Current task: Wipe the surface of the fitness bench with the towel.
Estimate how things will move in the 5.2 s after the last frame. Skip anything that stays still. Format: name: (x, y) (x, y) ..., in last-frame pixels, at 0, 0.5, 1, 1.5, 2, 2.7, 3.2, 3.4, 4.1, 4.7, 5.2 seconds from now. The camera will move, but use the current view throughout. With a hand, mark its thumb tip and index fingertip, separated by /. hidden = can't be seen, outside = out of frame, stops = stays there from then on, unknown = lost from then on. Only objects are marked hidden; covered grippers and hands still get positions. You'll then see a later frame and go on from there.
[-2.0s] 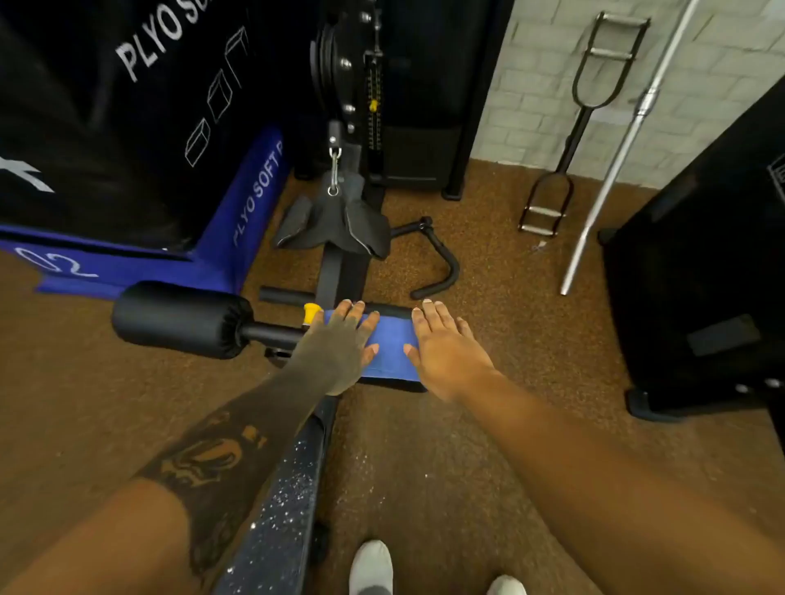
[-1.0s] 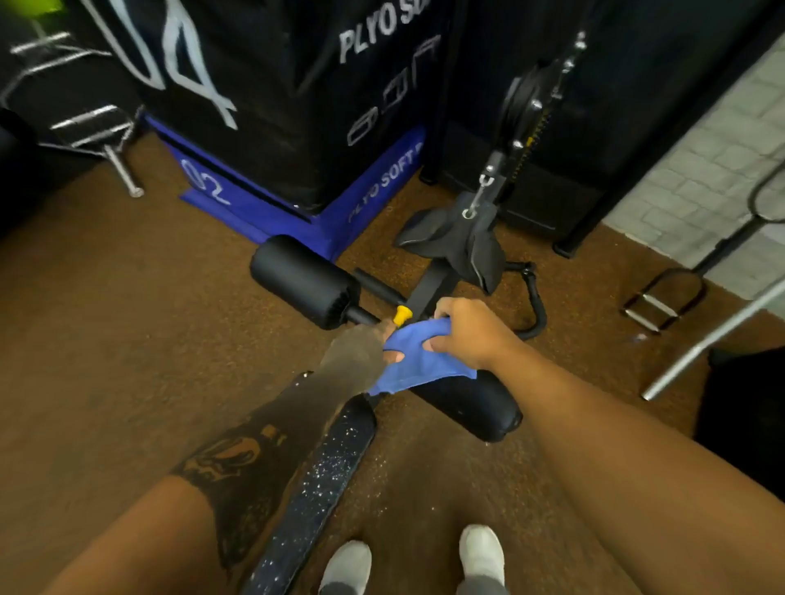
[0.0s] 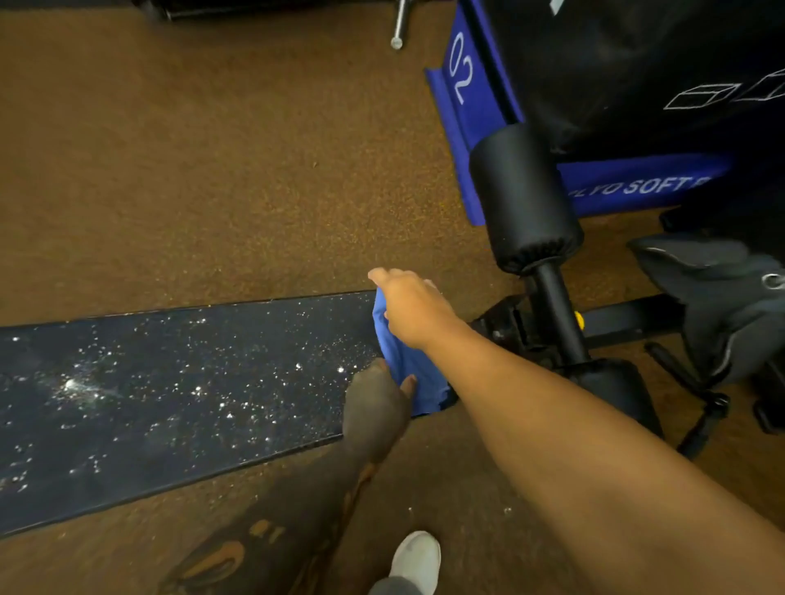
blue towel: (407, 355) (403, 353) (409, 378) (413, 349) (424, 325) (429, 364) (422, 358) (422, 365) (394, 359) (380, 360) (369, 378)
left hand: (412, 372)/(393, 380) (365, 409)/(329, 350) (368, 434)/(327, 354) (368, 434)/(328, 350) (369, 432)/(327, 349) (370, 432)/(326, 345) (369, 433)/(325, 347) (369, 431)/(326, 346) (359, 436)/(316, 348) (348, 441)/(309, 346) (342, 444)/(295, 345)
right hand: (398, 303)/(376, 276) (359, 354)/(383, 301) (382, 369)/(395, 327) (393, 337)/(402, 297) (404, 304)/(418, 270) (409, 351)/(424, 312) (403, 348)/(407, 307) (404, 353)/(404, 313) (367, 346)/(372, 305) (343, 352)/(352, 307) (337, 371)/(345, 325)

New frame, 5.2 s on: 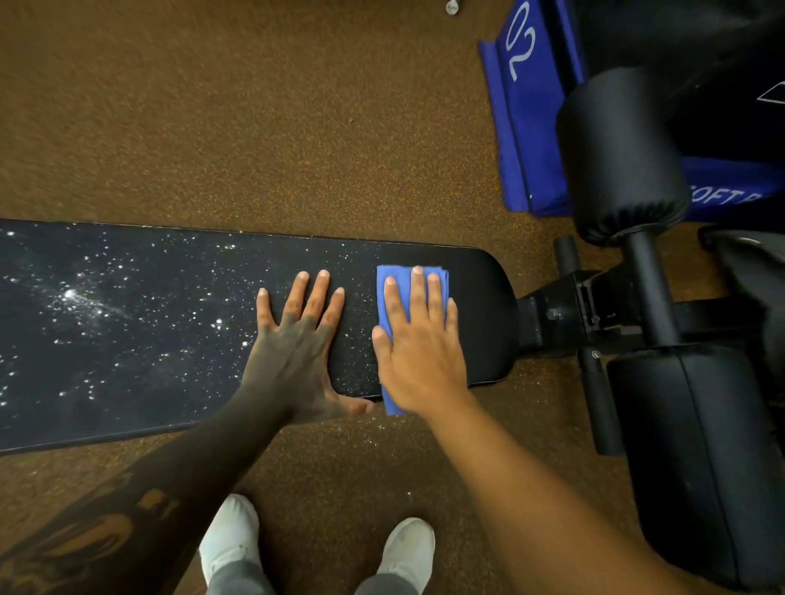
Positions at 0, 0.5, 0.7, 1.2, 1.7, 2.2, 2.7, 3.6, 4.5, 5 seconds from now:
blue towel: (415, 337) (402, 287) (399, 332) (388, 306) (437, 367) (378, 351) (372, 319) (356, 285) (340, 324) (325, 295)
left hand: (381, 405)/(334, 289) (370, 408)/(326, 286) (367, 410)/(324, 290) (361, 411)/(321, 287) (353, 421)/(323, 289) (341, 415)/(311, 289) (325, 418)/(296, 289) (315, 420)/(280, 287) (308, 418)/(268, 285) (297, 422)/(252, 290)
right hand: (379, 325)/(394, 274) (370, 267)/(386, 225) (366, 316)/(382, 269) (353, 290)/(371, 247) (408, 365)/(425, 320) (333, 348)/(352, 298) (342, 302)/(358, 256) (323, 267)/(340, 224) (307, 319)/(322, 269) (292, 286)/(308, 238)

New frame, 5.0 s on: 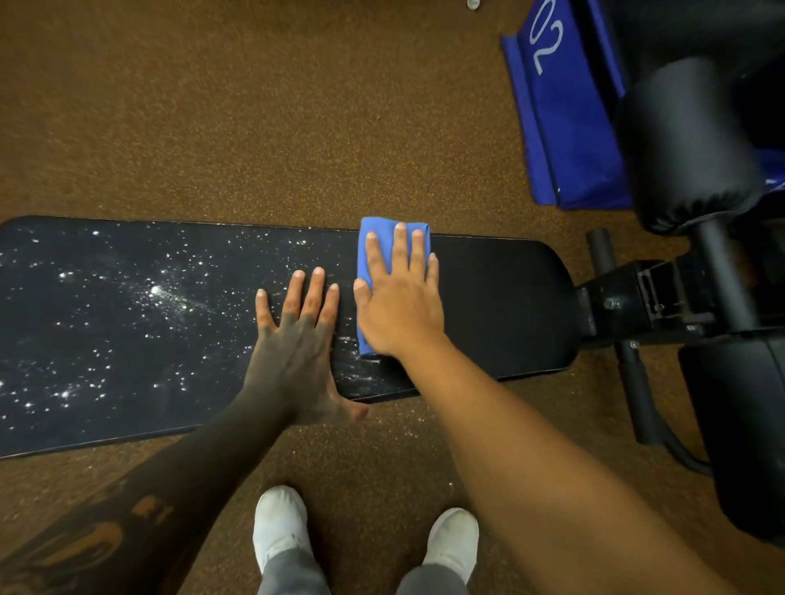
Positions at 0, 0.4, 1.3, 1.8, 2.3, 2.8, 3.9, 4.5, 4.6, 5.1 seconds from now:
blue towel: (394, 287) (416, 326) (396, 356) (375, 281) (356, 301) (344, 317) (309, 297) (297, 322) (294, 339) (374, 356)
left hand: (380, 410)/(327, 283) (368, 411)/(323, 284) (353, 417)/(309, 290) (345, 415)/(301, 282) (308, 421)/(265, 285) (290, 422)/(261, 282) (253, 421)/(227, 279) (244, 427)/(228, 283) stops
right hand: (362, 279)/(376, 232) (387, 317)/(401, 271) (362, 355)/(379, 301) (342, 267)/(358, 222) (324, 291)/(337, 244) (310, 311)/(323, 261) (273, 293)/(289, 245) (261, 318)/(277, 268) (261, 337)/(276, 287) (341, 347)/(363, 302)

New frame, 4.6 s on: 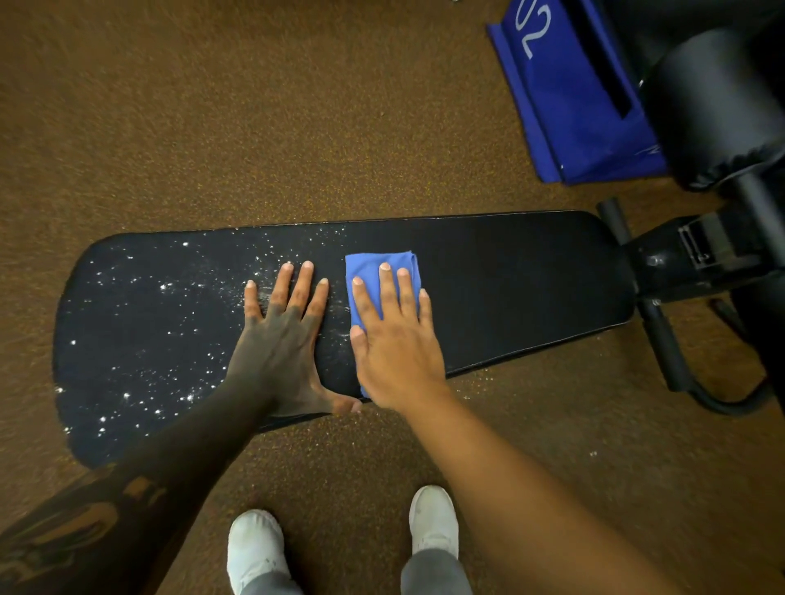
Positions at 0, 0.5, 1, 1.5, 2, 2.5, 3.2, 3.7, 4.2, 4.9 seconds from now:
blue towel: (388, 323) (464, 329) (417, 321) (381, 266) (362, 253) (346, 280) (331, 271) (326, 320) (308, 319) (279, 274)
left hand: (366, 406)/(319, 280) (364, 406)/(316, 277) (366, 407)/(318, 280) (361, 399)/(304, 278) (343, 395)/(284, 273) (336, 398)/(280, 273) (306, 405)/(248, 276) (294, 406)/(240, 278) (283, 415)/(236, 285) (267, 430)/(204, 298)
right hand: (359, 324)/(364, 277) (433, 325)/(444, 281) (389, 321)/(397, 275) (353, 261)/(362, 215) (335, 244)/(341, 200) (315, 281)/(324, 230) (297, 272)/(307, 220) (292, 327)/(298, 272) (278, 329)/(284, 275) (257, 280)/(248, 234)

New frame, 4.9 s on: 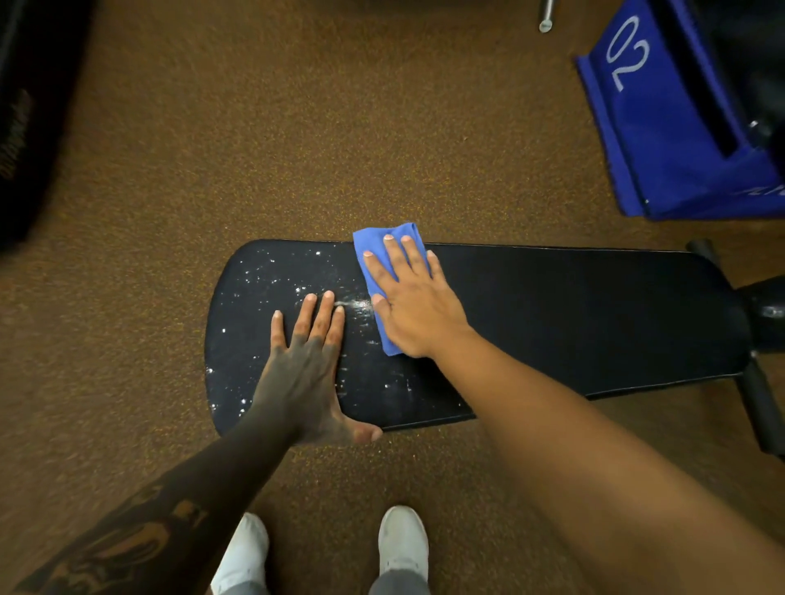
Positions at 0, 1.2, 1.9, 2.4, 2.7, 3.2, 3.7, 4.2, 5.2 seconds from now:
blue towel: (397, 288) (426, 387) (448, 382) (397, 337) (392, 370) (373, 353) (362, 307) (347, 293) (323, 273)
left hand: (387, 432)/(335, 303) (381, 440)/(339, 311) (376, 439)/(339, 309) (365, 446)/(335, 313) (359, 439)/(323, 316) (346, 400)/(313, 315) (307, 361)/(281, 302) (305, 361)/(281, 303) (220, 310)/(204, 307)
right hand: (379, 292)/(374, 249) (399, 416)/(413, 360) (422, 372)/(435, 329) (371, 327)/(381, 283) (365, 364)/(368, 316) (345, 348)/(347, 299) (333, 304)/(336, 259) (319, 290)/(319, 247) (292, 266)/(295, 225)

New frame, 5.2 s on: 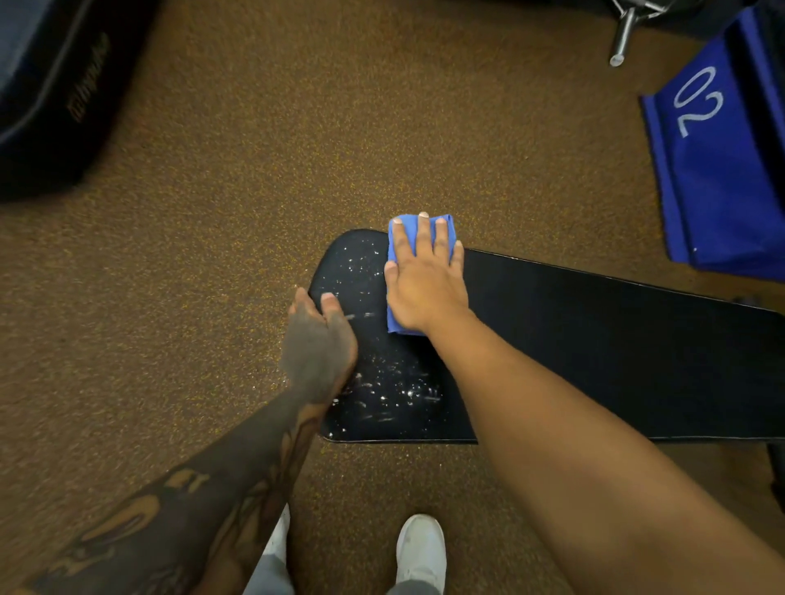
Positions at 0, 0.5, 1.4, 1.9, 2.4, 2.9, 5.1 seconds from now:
blue towel: (422, 274) (414, 275) (380, 312) (366, 317) (332, 311) (333, 307) (399, 361)
left hand: (324, 294)/(298, 288) (315, 286)/(338, 290) (314, 287)/(345, 289) (313, 289)/(348, 293) (286, 300)/(327, 291) (287, 301)/(329, 295) unknown
right hand: (394, 261)/(402, 220) (383, 265)/(394, 221) (353, 312)/(353, 264) (338, 318)/(339, 268) (301, 326)/(299, 279) (297, 316)/(302, 268) (374, 353)/(390, 306)

